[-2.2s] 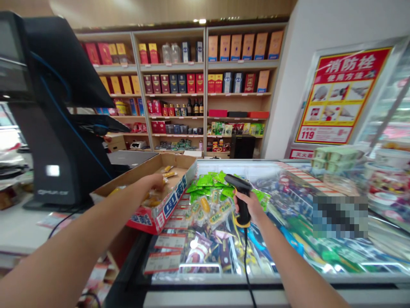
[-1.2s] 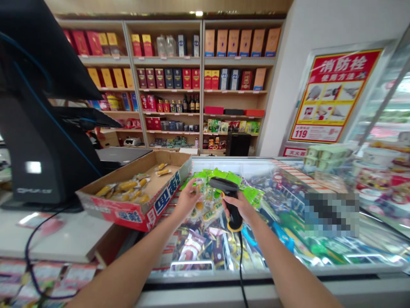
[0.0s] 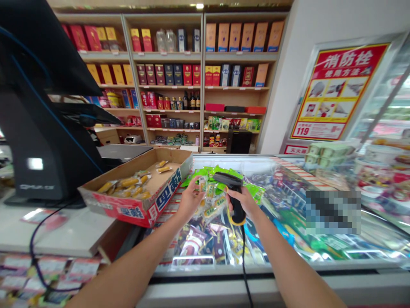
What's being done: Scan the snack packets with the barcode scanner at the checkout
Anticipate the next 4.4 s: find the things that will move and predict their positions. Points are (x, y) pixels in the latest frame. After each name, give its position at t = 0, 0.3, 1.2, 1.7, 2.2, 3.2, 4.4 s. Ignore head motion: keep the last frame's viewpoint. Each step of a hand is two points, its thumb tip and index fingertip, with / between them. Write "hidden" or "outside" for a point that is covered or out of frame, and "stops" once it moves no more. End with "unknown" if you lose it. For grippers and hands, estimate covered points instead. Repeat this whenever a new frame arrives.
black and yellow barcode scanner: (234, 196) (249, 184) (243, 187) (240, 190) (239, 189) (238, 190) (229, 197)
red cardboard snack box: (139, 185) (139, 185) (139, 184) (128, 176) (141, 180) (144, 184) (144, 184)
clear-wrapped yellow snack packet: (202, 184) (219, 190) hidden hidden hidden hidden hidden
clear-wrapped yellow snack packet: hidden hidden hidden hidden hidden (160, 163) (196, 184)
left hand: (205, 192)/(202, 178) (220, 199)/(220, 186) (169, 202)/(170, 187) (153, 212)/(150, 216) (159, 206)/(157, 205) (168, 170)/(162, 167) (198, 175)/(195, 172)
right hand: (227, 191)/(227, 194) (243, 178)/(244, 181) (236, 181)/(238, 188) (233, 183)/(235, 191) (232, 183)/(234, 191) (230, 184)/(233, 193) (221, 204)/(226, 208)

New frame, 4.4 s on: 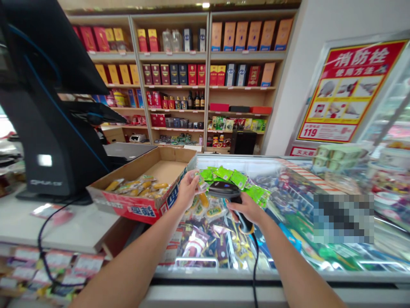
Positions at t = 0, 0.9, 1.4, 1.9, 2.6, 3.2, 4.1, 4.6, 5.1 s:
black and yellow barcode scanner: (234, 199) (257, 184) (252, 186) (251, 187) (239, 199) (238, 200) (254, 185) (251, 187) (249, 188)
clear-wrapped yellow snack packet: hidden hidden (161, 185) (163, 166) (202, 182) (203, 183) hidden hidden hidden
left hand: (202, 175)/(199, 172) (223, 185)/(225, 179) (155, 187)/(161, 181) (163, 175)/(161, 173) (205, 188)/(202, 178) (206, 190)/(203, 180) (216, 186)/(219, 179) (153, 174)/(149, 173) (161, 169)/(158, 164)
right hand: (226, 206)/(230, 211) (255, 178)/(253, 180) (249, 179)/(247, 181) (247, 180)/(246, 182) (231, 196)/(228, 197) (230, 198)/(230, 201) (252, 179)/(249, 181) (248, 181)/(246, 181) (246, 181)/(244, 182)

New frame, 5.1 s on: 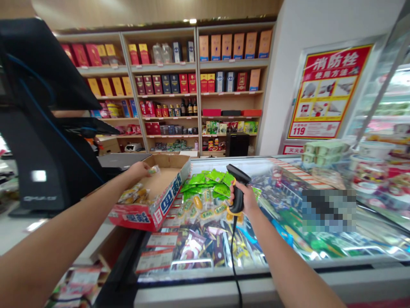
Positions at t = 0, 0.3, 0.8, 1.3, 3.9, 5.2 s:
black and yellow barcode scanner: (238, 188) (236, 189) (225, 201) (224, 201) (235, 190) (230, 195)
clear-wrapped yellow snack packet: (154, 171) (182, 172) (195, 189) (195, 189) hidden hidden
clear-wrapped yellow snack packet: hidden hidden hidden hidden (178, 167) (201, 188)
left hand: (155, 177)/(152, 172) (188, 181)/(181, 173) (200, 194)/(191, 194) (199, 194)/(191, 195) (175, 161)/(179, 162) (205, 194)/(202, 185)
right hand: (235, 181)/(234, 183) (232, 183)/(230, 185) (219, 199)/(218, 201) (217, 203)/(219, 207) (230, 185)/(229, 186) (223, 191)/(223, 193)

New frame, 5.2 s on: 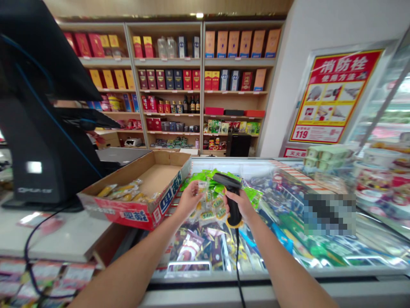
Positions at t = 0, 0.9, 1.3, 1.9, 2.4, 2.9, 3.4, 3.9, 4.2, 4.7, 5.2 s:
black and yellow barcode scanner: (232, 197) (236, 193) (235, 193) (235, 194) (229, 201) (228, 201) (242, 188) (240, 189) (238, 190) stops
clear-wrapped yellow snack packet: hidden hidden (135, 184) (188, 166) (195, 184) (199, 185) (203, 186) hidden hidden hidden hidden
clear-wrapped yellow snack packet: hidden hidden hidden hidden hidden hidden hidden hidden hidden (136, 176) (195, 179)
left hand: (205, 194)/(202, 185) (143, 166)/(143, 167) (139, 179)/(132, 180) (187, 166)/(190, 165) (204, 189)/(199, 181) (206, 191)/(201, 180) (205, 192)/(203, 191) (193, 178)/(191, 172) (136, 180)/(142, 181) (134, 183)/(131, 179) (194, 175)/(193, 173)
right hand: (225, 192)/(224, 195) (231, 187)/(228, 187) (230, 188)/(228, 188) (229, 188)/(227, 189) (220, 199)/(222, 204) (219, 200)/(222, 208) (238, 182)/(237, 184) (236, 183)/(235, 185) (234, 184)/(233, 186) stops

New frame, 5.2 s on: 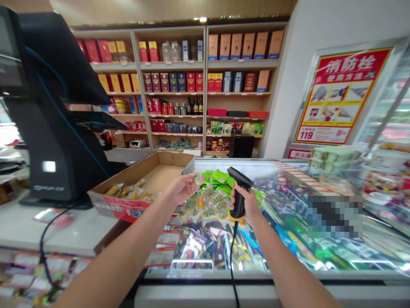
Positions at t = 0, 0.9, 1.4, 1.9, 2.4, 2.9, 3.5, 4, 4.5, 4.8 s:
black and yellow barcode scanner: (240, 192) (229, 203) (234, 198) (258, 185) (256, 186) (248, 187) (246, 189) stops
clear-wrapped yellow snack packet: (198, 179) (202, 186) (201, 187) (227, 194) hidden hidden hidden hidden hidden hidden
clear-wrapped yellow snack packet: hidden hidden hidden hidden hidden hidden hidden hidden (135, 173) (182, 165)
left hand: (197, 175)/(196, 173) (204, 194)/(204, 182) (203, 193)/(203, 181) (229, 202)/(228, 187) (222, 192)/(219, 188) (128, 190)/(140, 190) (130, 197)/(134, 194) unknown
right hand: (235, 185)/(234, 187) (221, 202)/(223, 208) (227, 193)/(225, 194) (257, 180)/(253, 181) (255, 180)/(251, 181) (246, 182)/(243, 183) (244, 183)/(242, 184) stops

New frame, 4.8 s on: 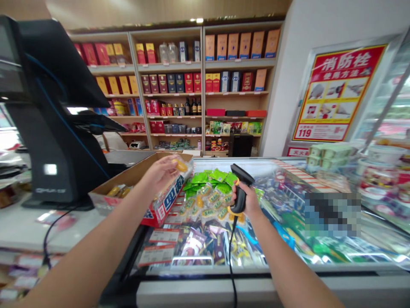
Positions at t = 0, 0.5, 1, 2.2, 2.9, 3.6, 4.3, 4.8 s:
black and yellow barcode scanner: (241, 187) (239, 189) (229, 200) (237, 193) (248, 185) (241, 189) (239, 193) (233, 196)
clear-wrapped yellow snack packet: (181, 165) (199, 187) (191, 188) (198, 184) hidden hidden hidden hidden
clear-wrapped yellow snack packet: hidden hidden hidden hidden hidden (141, 187) (206, 184) (200, 184)
left hand: (179, 164)/(179, 158) (199, 184)/(202, 180) (191, 183)/(196, 175) (202, 186)/(203, 178) (223, 186)/(220, 180) (139, 192)/(140, 186) (203, 181)/(201, 179) (201, 190)/(197, 181)
right hand: (238, 182)/(236, 183) (235, 184)/(232, 185) (222, 198)/(219, 199) (232, 186)/(230, 188) (246, 179)/(242, 181) (237, 183)/(234, 185) (235, 185)/(231, 186) (228, 191)/(224, 193)

